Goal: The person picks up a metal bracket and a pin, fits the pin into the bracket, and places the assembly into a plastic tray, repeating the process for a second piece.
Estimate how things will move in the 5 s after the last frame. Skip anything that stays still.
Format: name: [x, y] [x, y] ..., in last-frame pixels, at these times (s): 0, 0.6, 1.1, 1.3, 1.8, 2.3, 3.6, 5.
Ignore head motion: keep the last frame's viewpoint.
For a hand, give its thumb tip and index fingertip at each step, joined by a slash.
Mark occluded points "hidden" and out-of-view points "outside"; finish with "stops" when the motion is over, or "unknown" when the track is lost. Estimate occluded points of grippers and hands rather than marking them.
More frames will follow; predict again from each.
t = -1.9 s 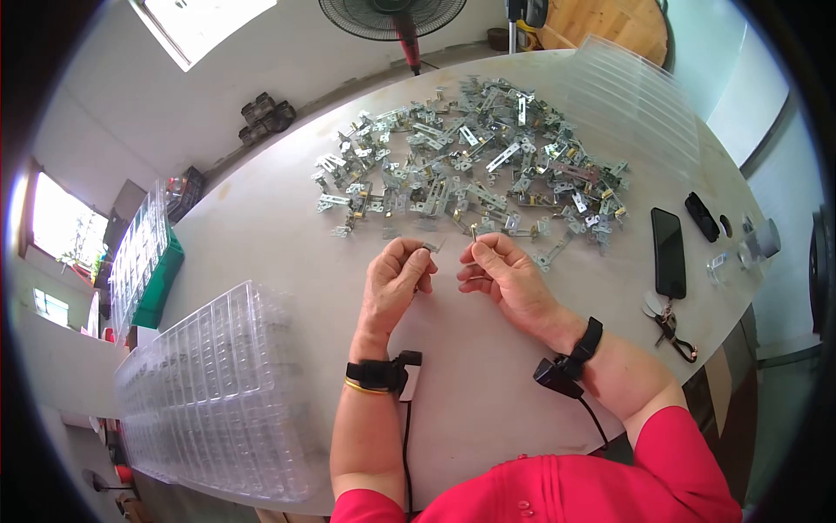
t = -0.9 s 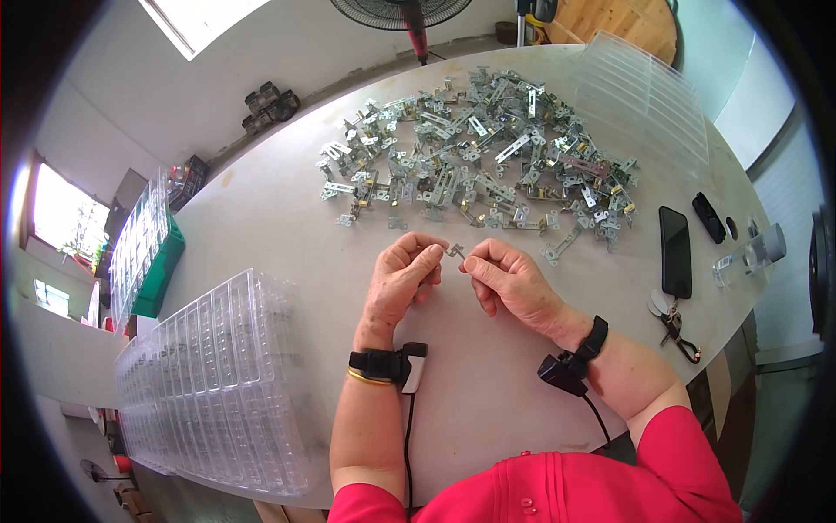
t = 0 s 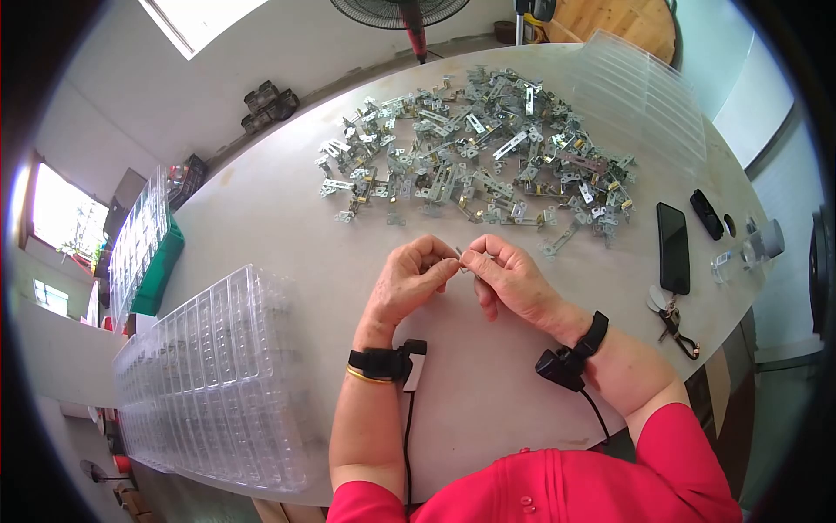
slotted metal bracket: [456, 259] [429, 246] [438, 250] [442, 252] [454, 262] [452, 266] [452, 252] [441, 255]
thin metal pin: [460, 252] [471, 242] [458, 253] [459, 255] [461, 250] [478, 234] [474, 233] [452, 265]
left hand: [457, 259]/[452, 262] [422, 238]/[428, 241] [427, 242]/[432, 245] [430, 245]/[434, 249] [439, 245]/[446, 258] [445, 253]/[448, 266] [442, 249]/[447, 251] [434, 234]/[437, 225]
right hand: [468, 254]/[466, 264] [478, 243]/[475, 256] [467, 260]/[464, 264] [466, 260]/[463, 265] [472, 255]/[458, 260] [479, 243]/[473, 255] [481, 240]/[473, 245] [457, 290]/[457, 282]

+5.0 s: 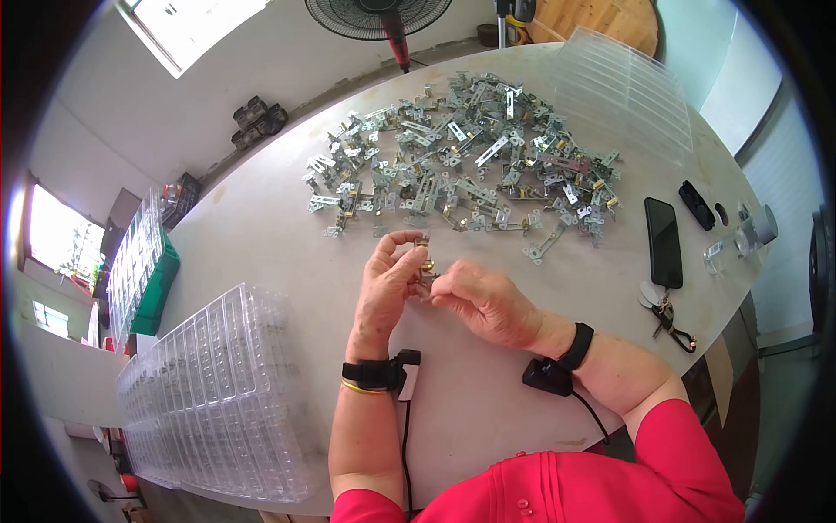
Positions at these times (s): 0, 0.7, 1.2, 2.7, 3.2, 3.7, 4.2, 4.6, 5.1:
slotted metal bracket: [426, 265] [426, 256] [426, 256] [422, 256] [439, 270] [457, 276] [444, 264] stops
thin metal pin: [435, 276] [449, 253] [449, 256] [446, 257] [443, 253] [456, 238] [450, 246] [466, 230] [465, 229]
left hand: [417, 245]/[421, 236] [423, 255]/[435, 244] [425, 259]/[435, 245] [415, 256]/[411, 251] [431, 267]/[427, 265] [445, 280]/[439, 272] [443, 267]/[434, 261] [427, 255]/[430, 262] [441, 272]/[446, 262]
right hand: [442, 300]/[440, 292] [457, 260]/[456, 268] [455, 261]/[457, 264] [454, 262]/[453, 271] [462, 260]/[450, 263] [460, 250]/[455, 253] [462, 249]/[456, 252] [472, 239]/[468, 243] [474, 236]/[469, 239]

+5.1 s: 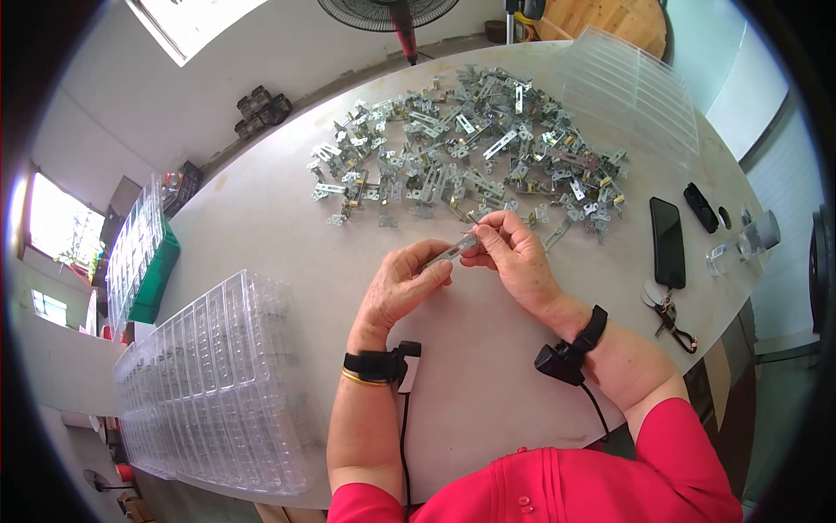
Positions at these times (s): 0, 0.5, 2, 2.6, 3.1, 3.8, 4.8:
slotted metal bracket: [452, 251] [442, 237] [445, 243] [430, 238] [425, 240] [415, 208] [165, 407]
thin metal pin: [473, 220] [463, 234] [462, 242] [461, 235] [463, 241] [467, 236] [467, 234]
left hand: [448, 263]/[452, 253] [440, 255]/[438, 235] [430, 258]/[424, 243] [419, 246]/[412, 252] [422, 249]/[407, 244] [407, 223]/[396, 225] [166, 413]/[163, 414]
right hand: [482, 227]/[477, 231] [469, 244]/[470, 250] [468, 248]/[469, 258] [470, 247]/[469, 255] [469, 244]/[469, 253] stops

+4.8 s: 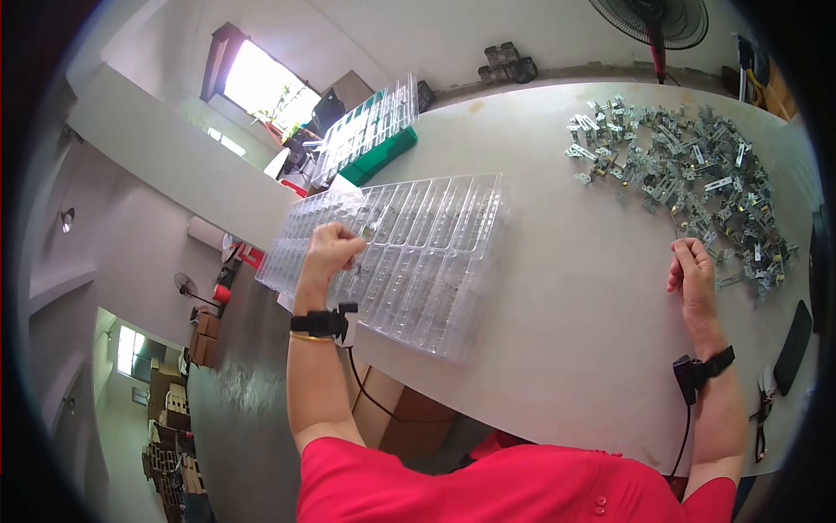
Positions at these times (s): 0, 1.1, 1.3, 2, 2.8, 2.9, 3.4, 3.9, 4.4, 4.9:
slotted metal bracket: hidden hidden hidden hidden [632, 183] [634, 192] [654, 214] [658, 235] [651, 233] [650, 225]
left hand: [363, 240]/[356, 241] [374, 258]/[365, 259] [411, 215]/[399, 220] [631, 184]/[611, 176] [630, 201]/[620, 199] [632, 208]/[621, 206] [648, 223]/[642, 221] [646, 247]/[657, 238] [645, 234]/[660, 235] [644, 224]/[646, 236]

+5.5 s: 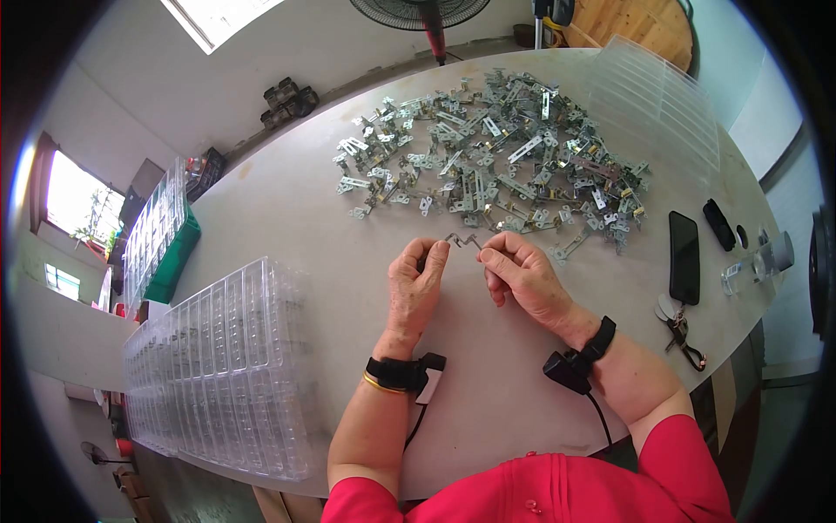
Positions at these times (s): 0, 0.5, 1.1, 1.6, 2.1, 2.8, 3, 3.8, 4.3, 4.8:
thin metal pin: [478, 246] [478, 240] [482, 239] [486, 233] [474, 248] [473, 244] [477, 239] [478, 243] [466, 264] [457, 279]
slotted metal bracket: [453, 239] [458, 248] [467, 263] [442, 239] [448, 241] [463, 255] [463, 257] [458, 255] [450, 242] [443, 261]
left hand: [443, 244]/[446, 249] [451, 250]/[449, 253] [463, 262]/[456, 261] [429, 241]/[440, 251] [434, 242]/[443, 249] [449, 255]/[453, 256] [448, 261]/[454, 260] [447, 260]/[452, 251] [436, 241]/[435, 239] [434, 248]/[441, 244]
right hand: [486, 252]/[485, 258] [489, 248]/[483, 245] [488, 247]/[484, 253] [491, 243]/[486, 246] [481, 255]/[478, 262] [489, 253]/[477, 253] [491, 250]/[479, 254] [489, 248]/[482, 251] [474, 273]/[479, 268] [465, 291]/[465, 283]

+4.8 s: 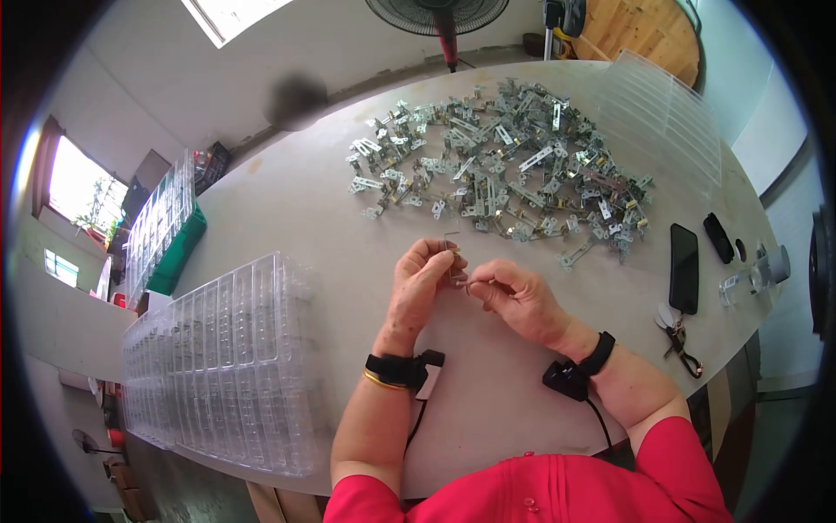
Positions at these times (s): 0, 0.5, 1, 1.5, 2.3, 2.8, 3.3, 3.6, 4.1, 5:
thin metal pin: [469, 281] [485, 252] [482, 255] [481, 255] [500, 237] [484, 256] [480, 252] [483, 249] [489, 241] [495, 241]
slotted metal bracket: [455, 263] [459, 255] [457, 250] [465, 256] [472, 262] [456, 252] [471, 262] [465, 267] [461, 259] [469, 242]
left hand: [448, 250]/[454, 247] [453, 258]/[464, 254] [447, 260]/[456, 253] [453, 265]/[460, 258] [458, 269]/[467, 264] [445, 258]/[455, 255] [458, 268]/[466, 261] [466, 273]/[471, 263] [465, 265]/[467, 248] [456, 247]/[466, 256]
right hand: [477, 292]/[477, 285] [493, 261]/[491, 266] [491, 265]/[492, 268] [492, 261]/[492, 260] [501, 252]/[501, 259] [491, 263]/[492, 271] [498, 260]/[488, 260] [497, 258]/[486, 258] [502, 250]/[493, 249] [502, 254]/[498, 247]

